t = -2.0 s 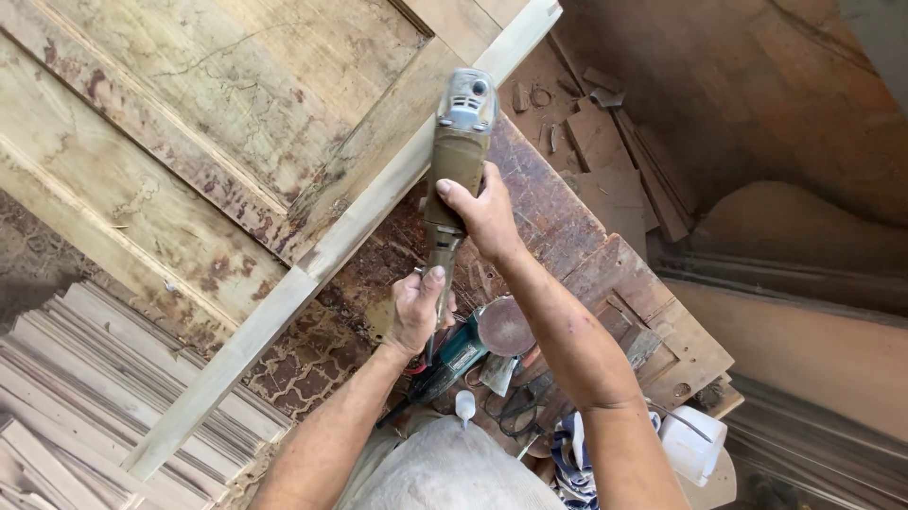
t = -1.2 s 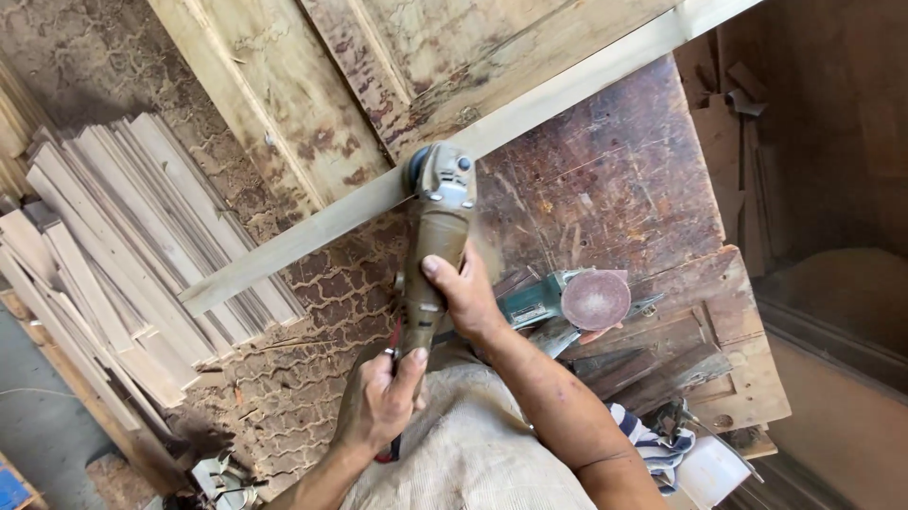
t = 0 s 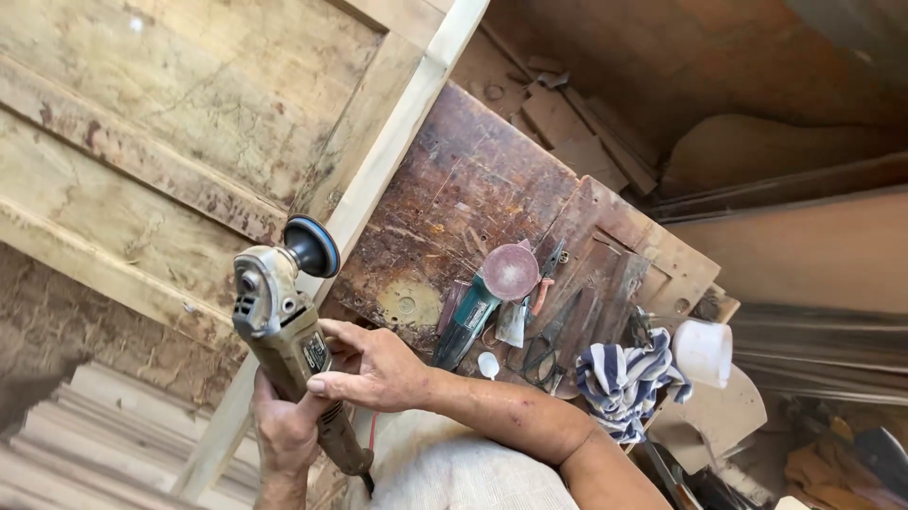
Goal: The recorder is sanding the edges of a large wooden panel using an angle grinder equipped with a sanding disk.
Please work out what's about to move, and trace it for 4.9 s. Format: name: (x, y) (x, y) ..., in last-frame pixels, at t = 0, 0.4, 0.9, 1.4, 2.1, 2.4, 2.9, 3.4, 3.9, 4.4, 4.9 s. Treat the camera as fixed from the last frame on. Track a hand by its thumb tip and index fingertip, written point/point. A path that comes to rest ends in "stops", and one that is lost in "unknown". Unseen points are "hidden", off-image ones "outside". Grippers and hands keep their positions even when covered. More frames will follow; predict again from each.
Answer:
olive-brown angle grinder with silver head: (291, 347) (271, 322) (295, 196) (307, 113) (320, 133) (336, 138) (347, 142) (334, 168) (336, 179) (340, 155) (312, 103)
left hand: (331, 383)/(305, 354) (313, 364)/(291, 329) (282, 237)/(304, 224) (294, 138)/(314, 141) (312, 222)/(308, 247) (332, 251)/(324, 243) (340, 249)/(317, 236) (329, 275)/(318, 273) (333, 272)/(319, 288) (328, 255)/(320, 254) (297, 187)/(324, 210)
right hand: (321, 387)/(314, 324) (266, 354)/(267, 302) (277, 203)/(294, 186) (282, 110)/(308, 106) (301, 108)/(319, 100) (318, 114)/(331, 108) (320, 129)/(335, 123) (308, 158)/(323, 153) (317, 169)/(332, 155) (319, 143)/(334, 133) (294, 84)/(311, 81)

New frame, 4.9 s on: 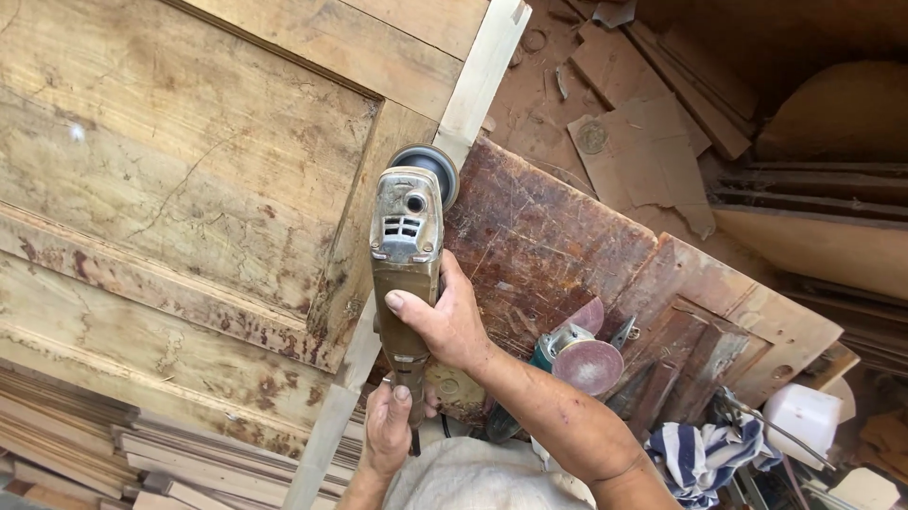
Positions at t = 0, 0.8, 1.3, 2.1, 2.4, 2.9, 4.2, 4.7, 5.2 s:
olive-brown angle grinder with silver head: (406, 272) (416, 235) (418, 232) (422, 229) (420, 232) (412, 293) outside outside (433, 392)
teal angle grinder with sanding disc: (548, 360) (548, 360) (548, 360) (548, 360) (548, 360) (548, 360) (587, 377) (571, 377) (677, 380)
left hand: (404, 390)/(432, 386) (411, 351)/(421, 361) (402, 345)/(416, 347) (403, 342)/(417, 347) (403, 347)/(418, 353) (405, 365)/(410, 295) outside outside (473, 430)/(447, 374)
right hand: (397, 302)/(408, 258) (415, 253)/(418, 217) (419, 249)/(422, 210) (424, 247)/(429, 211) (422, 250)/(424, 212) (435, 334)/(430, 278) (566, 411)/(601, 378) (559, 419)/(599, 391) (589, 481)/(576, 430)

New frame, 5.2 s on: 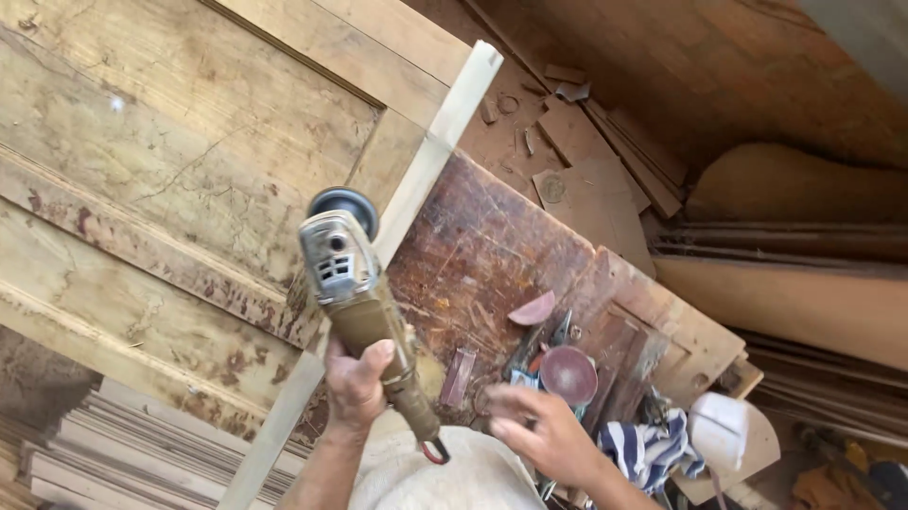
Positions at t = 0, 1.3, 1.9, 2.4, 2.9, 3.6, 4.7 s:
olive-brown angle grinder with silver head: (360, 312) (455, 193) (445, 185) (448, 188) (450, 194) (444, 210) (427, 233)
left hand: (391, 345)/(375, 301) (473, 219)/(466, 209) (463, 213)/(460, 201) (464, 216)/(460, 206) (468, 222)/(464, 211) (464, 238)/(454, 218) (441, 251)/(447, 250)
right hand: (495, 420)/(489, 385) (457, 185)/(444, 172) (446, 176)/(436, 165) (447, 174)/(439, 173) (453, 182)/(445, 184) (454, 197)/(445, 197) (441, 247)/(439, 251)

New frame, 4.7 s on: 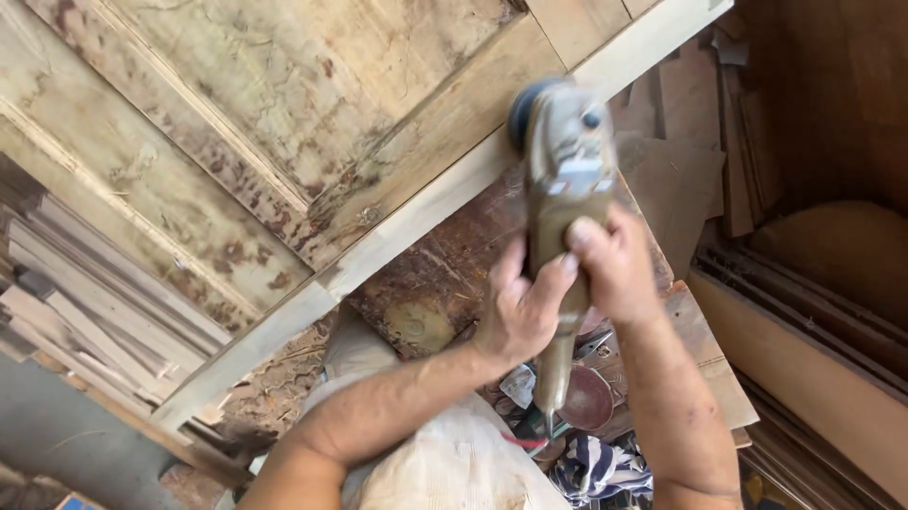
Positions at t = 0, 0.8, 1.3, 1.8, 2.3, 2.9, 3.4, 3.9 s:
olive-brown angle grinder with silver head: (567, 213) (534, 324) (404, 361) (454, 299) (377, 389) (451, 353) (511, 316) (379, 431)
left hand: (585, 264)/(579, 249) (536, 373)/(537, 341) (425, 393)/(424, 374) (455, 344)/(454, 323) (387, 414)/(392, 397) (465, 399)/(460, 358) (516, 365)/(511, 342) (402, 467)/(401, 436)
right hand: (569, 235)/(559, 231) (532, 336)/(532, 326) (407, 376)/(405, 357) (473, 307)/(467, 305) (377, 397)/(375, 388) (453, 373)/(452, 349) (525, 315)/(524, 317) (375, 446)/(375, 438)

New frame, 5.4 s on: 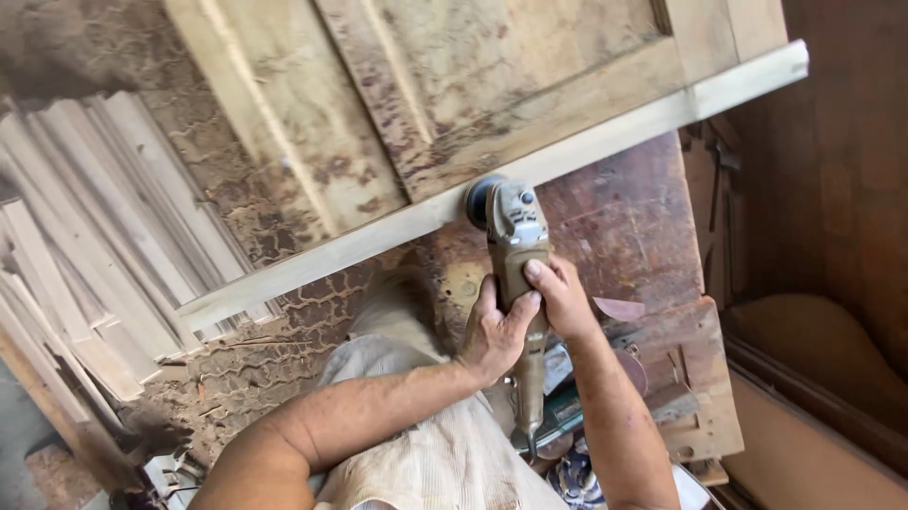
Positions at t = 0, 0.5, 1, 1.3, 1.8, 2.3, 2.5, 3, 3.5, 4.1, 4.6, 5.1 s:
olive-brown angle grinder with silver head: (519, 262) (331, 191) (162, 81) outside outside outside outside outside outside stops
small white glue bottle: hidden hidden hidden hidden (496, 271) (496, 271) (496, 271) (496, 271) (496, 271) (496, 271) (449, 288) (417, 329)
left hand: (535, 293)/(515, 286) (300, 263)/(300, 212) (49, 165)/(60, 71) outside outside outside outside outside outside (505, 6)/(522, 0) unknown
right hand: (523, 264)/(514, 268) (296, 215)/(292, 195) outside/(28, 43) outside outside outside outside outside (339, 320)/(348, 320) (474, 269)/(482, 289) (443, 297)/(431, 292) (404, 340)/(402, 339)

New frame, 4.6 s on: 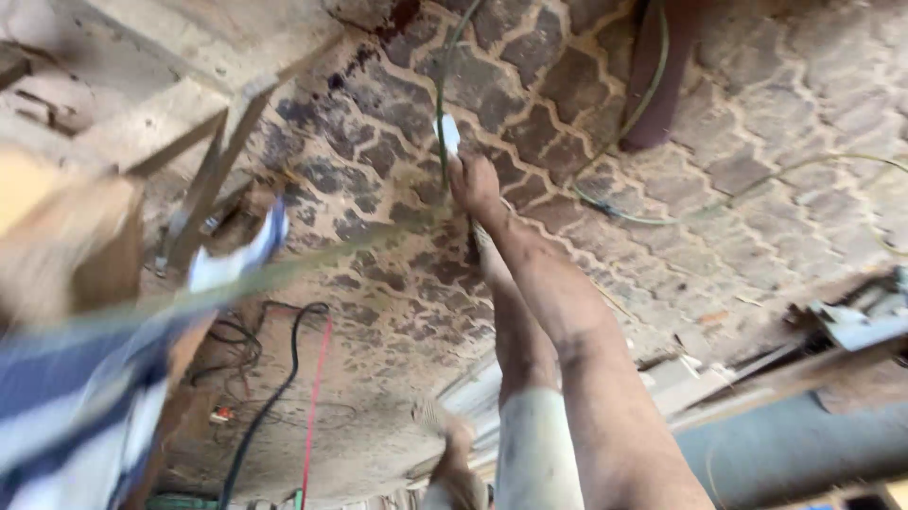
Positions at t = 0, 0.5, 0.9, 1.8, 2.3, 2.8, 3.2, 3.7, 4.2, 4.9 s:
small white glue bottle: (447, 133) (475, 246) (400, 459) outside outside outside outside outside outside hidden
right hand: (449, 157)/(458, 174) (492, 284)/(498, 276) (432, 490)/(446, 469) outside outside outside outside outside outside outside

